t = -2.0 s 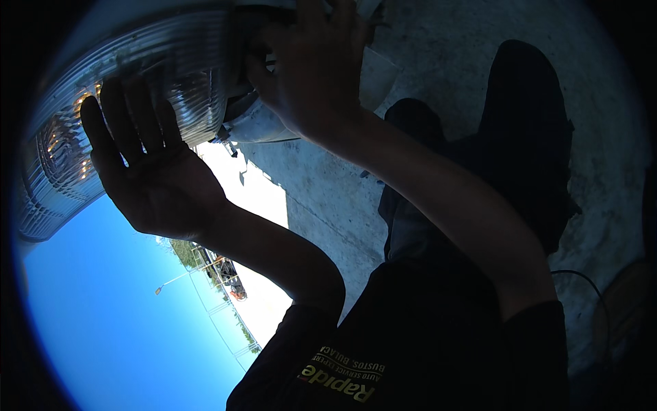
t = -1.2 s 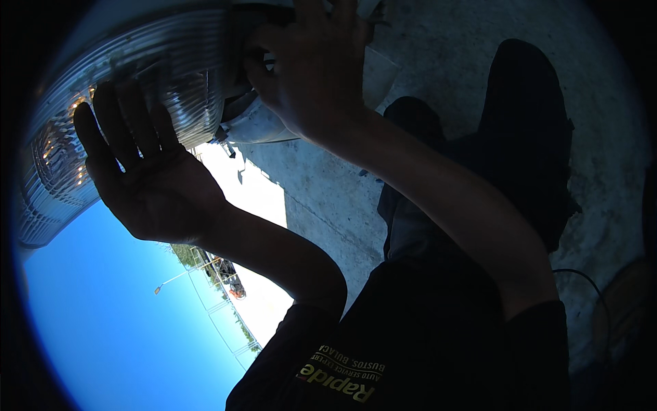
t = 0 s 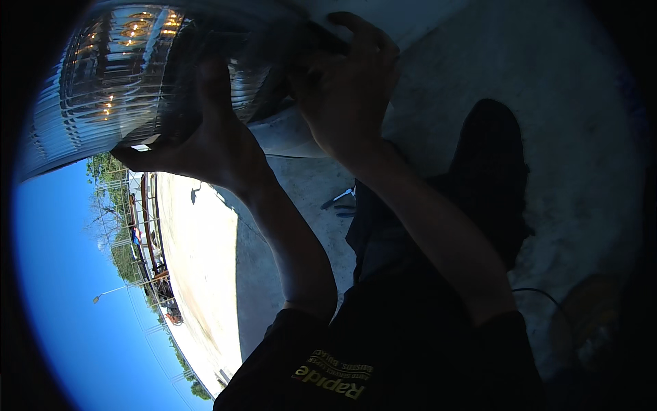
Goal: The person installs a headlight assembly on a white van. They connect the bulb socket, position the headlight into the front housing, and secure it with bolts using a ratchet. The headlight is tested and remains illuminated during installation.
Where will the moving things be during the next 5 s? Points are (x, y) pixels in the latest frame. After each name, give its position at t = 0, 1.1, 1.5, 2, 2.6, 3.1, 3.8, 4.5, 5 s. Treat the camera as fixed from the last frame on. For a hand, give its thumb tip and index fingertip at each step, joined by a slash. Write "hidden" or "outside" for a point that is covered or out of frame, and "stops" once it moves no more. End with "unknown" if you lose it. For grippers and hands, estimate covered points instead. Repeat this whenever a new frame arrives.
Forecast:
clear ribbed headlight assembly: (144, 77) (174, 35) outside outside outside (167, 13) (148, 28) (129, 7) (216, 1)
left hand: (225, 61)/(119, 118) (263, 52)/(130, 134) (294, 38)/(158, 108) (291, 33)/(156, 102) (287, 35)/(166, 105) (276, 39)/(157, 114) (268, 41)/(146, 118) (271, 29)/(155, 96) (291, 211)/(289, 207)
right hand: (300, 76)/(303, 70) (316, 76)/(324, 63) (332, 63)/(347, 46) (329, 58)/(337, 39) (328, 63)/(334, 50) (322, 66)/(333, 55) (323, 68)/(327, 55) (233, 15)/outside (229, 1)/outside

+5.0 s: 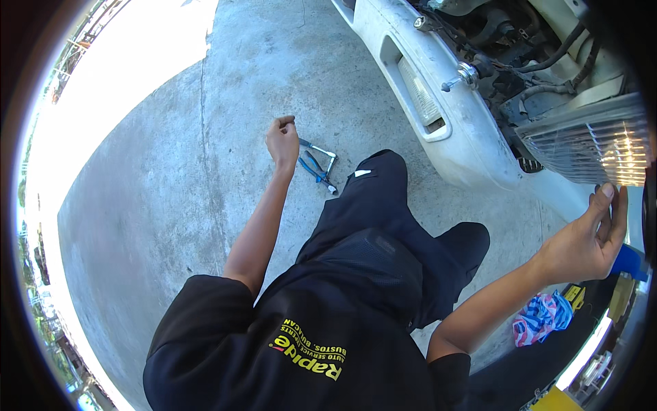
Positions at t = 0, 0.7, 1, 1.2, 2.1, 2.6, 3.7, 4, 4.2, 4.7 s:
clear ribbed headlight assembly: (601, 142) (635, 162) (636, 145) (633, 138) (621, 118) (623, 111) (592, 80) (596, 81) (599, 92) (591, 73)
ratchet with blue-black handle: (316, 148) (321, 146) (330, 162) (396, 218) (575, 267) (593, 223) (554, 227) (557, 217) (555, 204) (524, 230)
left hand: (289, 120)/(290, 114) (322, 159)/(318, 155) (321, 165)/(319, 163) (381, 202)/(372, 191) (546, 159)/(536, 174) (543, 170)/(531, 77) (577, 111)/(549, 80) (577, 119)/(555, 80) (584, 129)/(562, 87) (575, 116)/(549, 71)
right hand: (606, 182)/(613, 190) (606, 205)/(615, 204) (597, 195)/(621, 201) (594, 195)/(621, 201) (539, 230)/(568, 206) (573, 212)/(591, 183) (548, 191)/(530, 184) (548, 183)/(528, 183) (529, 186)/(530, 190) (544, 178)/(515, 193)

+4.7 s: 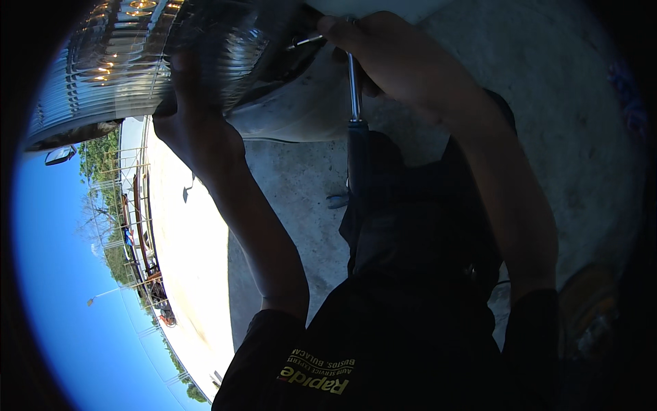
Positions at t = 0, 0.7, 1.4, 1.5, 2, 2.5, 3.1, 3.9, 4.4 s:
clear ribbed headlight assembly: (139, 57) (133, 17) hidden hidden hidden hidden (163, 0) (136, 30) (141, 31)
ratchet with blue-black handle: (355, 103) (365, 74) (379, 46) (390, 91) (403, 97) (375, 43) (385, 105) (371, 84) (376, 87)
left hand: (183, 55)/(184, 57) (226, 40)/(215, 48) (253, 27)/(232, 38) (266, 21)/(232, 40) (252, 23)/(222, 51) (250, 18)/(231, 35) (226, 32)/(215, 42) (211, 34)/(199, 46) (215, 33)/(210, 45)
right hand: (327, 31)/(355, 72) (334, 60)/(367, 63) (360, 38)/(378, 40) (363, 26)/(377, 43) (372, 30)/(384, 55) (358, 43)/(382, 36) (354, 32)/(380, 61) (331, 59)/(380, 64) (335, 54)/(378, 69)

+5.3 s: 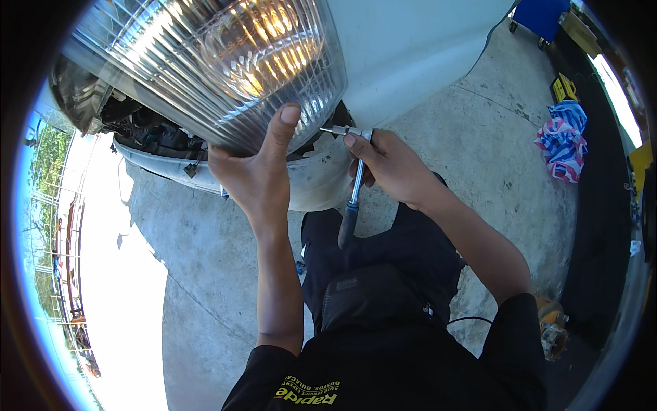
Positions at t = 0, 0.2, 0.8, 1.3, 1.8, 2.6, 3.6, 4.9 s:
clear ribbed headlight assembly: (210, 49) (212, 46) (214, 49) (212, 48) (211, 46) (214, 47) (213, 55) (244, 58)
ratchet with blue-black handle: (356, 187) (361, 178) (363, 149) (354, 192) (358, 182) (361, 180) (363, 166) (364, 186)
right hand: (349, 133)/(359, 158) (344, 139)/(364, 154) (341, 142)/(370, 151) (351, 130)/(358, 159) (341, 138)/(362, 157) (342, 138)/(361, 158) (339, 143)/(364, 154) (362, 116)/(358, 152)

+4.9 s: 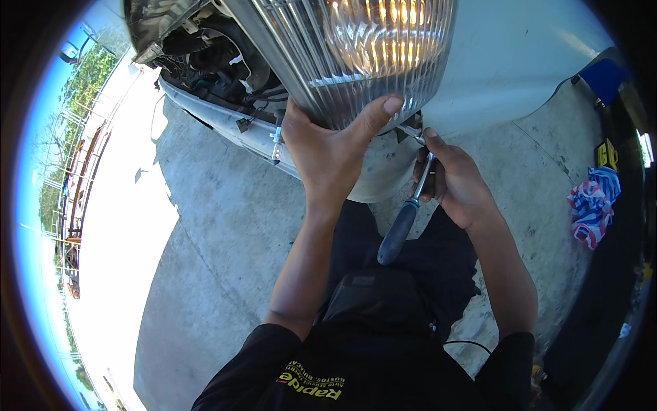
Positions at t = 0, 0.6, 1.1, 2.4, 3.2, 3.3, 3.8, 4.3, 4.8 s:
clear ribbed headlight assembly: (349, 31) (313, 17) (317, 4) (310, 3) outside outside outside outside outside
ratchet with blue-black handle: (417, 193) (424, 172) (402, 190) (420, 151) (407, 198) (410, 196) (417, 179) (422, 176) (413, 184)
left hand: (399, 96)/(353, 79) (391, 93)/(331, 74) (383, 86)/(328, 77) (379, 91)/(330, 78) (376, 106)/(327, 91) (376, 107)/(328, 92) (380, 108)/(336, 92) (381, 106)/(337, 94) (374, 100)/(327, 88)
right hand: (435, 126)/(419, 159) (410, 138)/(425, 157) (421, 132)/(415, 164) (409, 140)/(420, 155) (416, 143)/(413, 168) (419, 141)/(414, 166) (402, 156)/(418, 158) (410, 149)/(419, 158) (417, 141)/(423, 159)

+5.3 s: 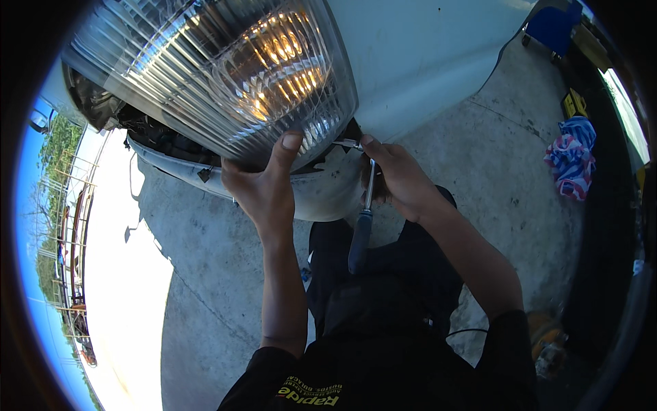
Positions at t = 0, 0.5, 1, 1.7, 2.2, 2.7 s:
clear ribbed headlight assembly: (221, 57) (224, 60) (225, 61) (234, 63) (242, 51) (276, 12)
ratchet with blue-black handle: (369, 200) (370, 197) (370, 200) (369, 191) (371, 196) (379, 163)
left hand: (293, 127)/(257, 126) (296, 126)/(264, 124) (296, 126)/(267, 123) (296, 125)/(266, 123) (303, 126)/(271, 123) (312, 127)/(275, 122)
right hand: (361, 141)/(368, 168) (365, 138)/(369, 165) (363, 141)/(371, 158) (355, 150)/(372, 160) (358, 143)/(368, 164) (374, 148)/(382, 143)

